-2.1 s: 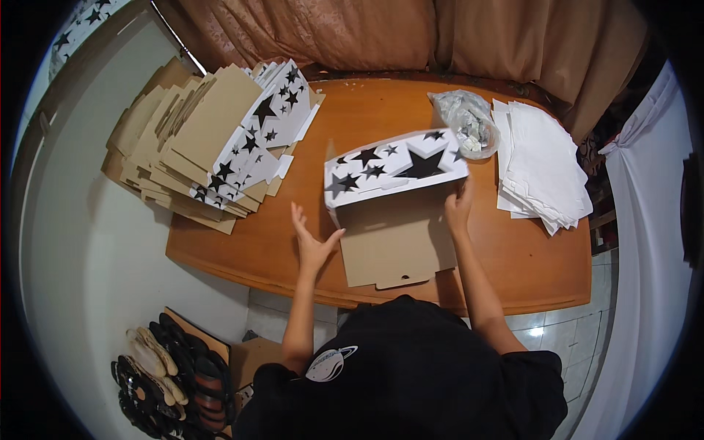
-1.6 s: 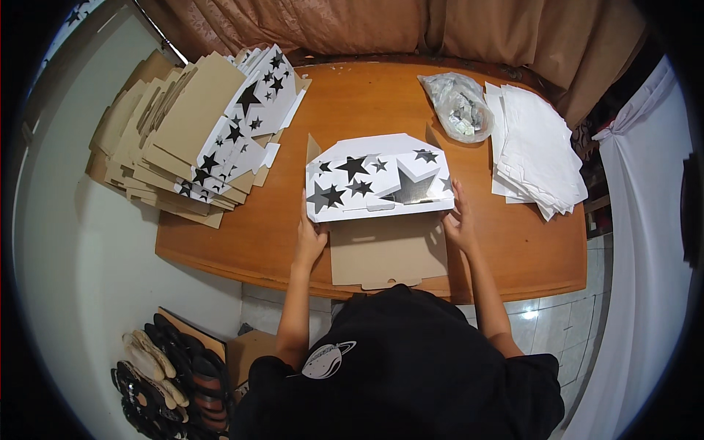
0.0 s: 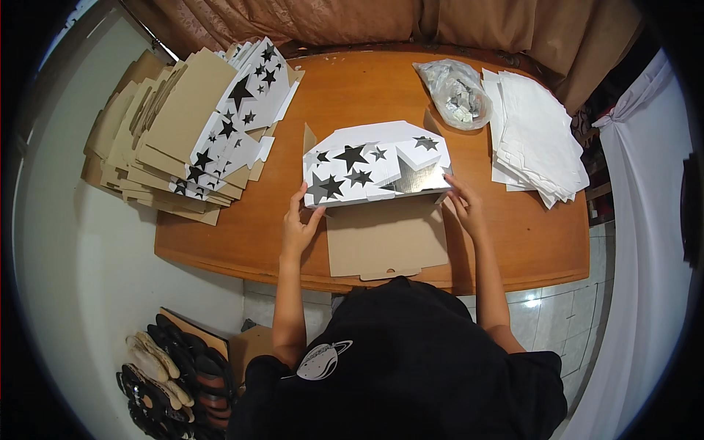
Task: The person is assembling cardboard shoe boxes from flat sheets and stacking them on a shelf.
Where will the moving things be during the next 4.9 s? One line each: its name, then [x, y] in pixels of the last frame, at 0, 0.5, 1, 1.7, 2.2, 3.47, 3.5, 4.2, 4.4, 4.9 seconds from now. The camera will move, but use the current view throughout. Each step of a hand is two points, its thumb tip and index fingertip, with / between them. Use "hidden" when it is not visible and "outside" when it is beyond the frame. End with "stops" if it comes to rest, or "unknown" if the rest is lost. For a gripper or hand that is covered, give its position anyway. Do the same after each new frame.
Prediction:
white cardboard shoe box with black stars: [380, 189] [375, 168] [374, 167] [383, 190] [384, 189] [394, 200] [394, 200] [385, 199] [383, 199] [388, 205]
left hand: [324, 210]/[306, 186] [315, 174]/[306, 156] [328, 186]/[308, 168] [356, 249]/[330, 237] [327, 222]/[327, 229] [349, 239]/[323, 223] [349, 238]/[322, 223] [345, 238]/[304, 215] stops
right hand: [450, 194]/[446, 177] [434, 173]/[438, 154] [389, 178]/[427, 145] [426, 227]/[459, 202] [458, 200]/[454, 198] [452, 223]/[458, 209] [454, 222]/[459, 208] [433, 190]/[477, 152] [400, 150]/[399, 122] [438, 184]/[410, 171]

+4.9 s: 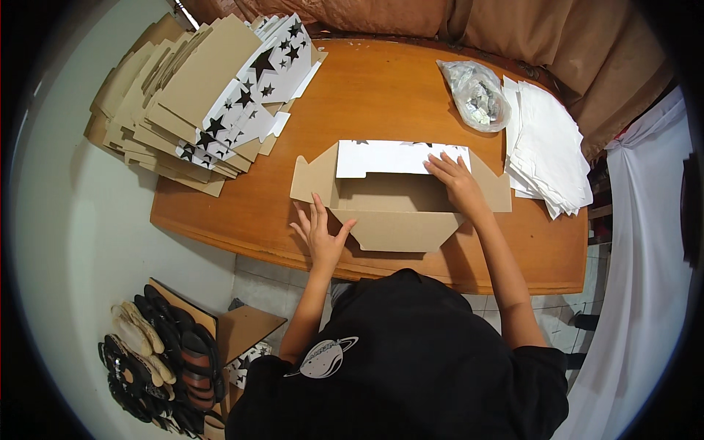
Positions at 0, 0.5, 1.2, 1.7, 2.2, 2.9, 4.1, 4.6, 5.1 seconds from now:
left hand: [355, 222]/[315, 194] [357, 223]/[320, 195] [368, 230]/[357, 206] [374, 227]/[366, 201] [424, 222]/[423, 183] [425, 228]/[421, 180] [360, 250]/[354, 210] [355, 206]/[348, 188] [398, 227]/[400, 183]
right hand: [451, 180]/[426, 164] [446, 187]/[423, 165] [446, 181]/[427, 167] [443, 207]/[432, 192] [463, 221]/[498, 200] [415, 242]/[433, 209] [444, 250]/[455, 218] [445, 220]/[456, 202] [401, 214]/[410, 182]

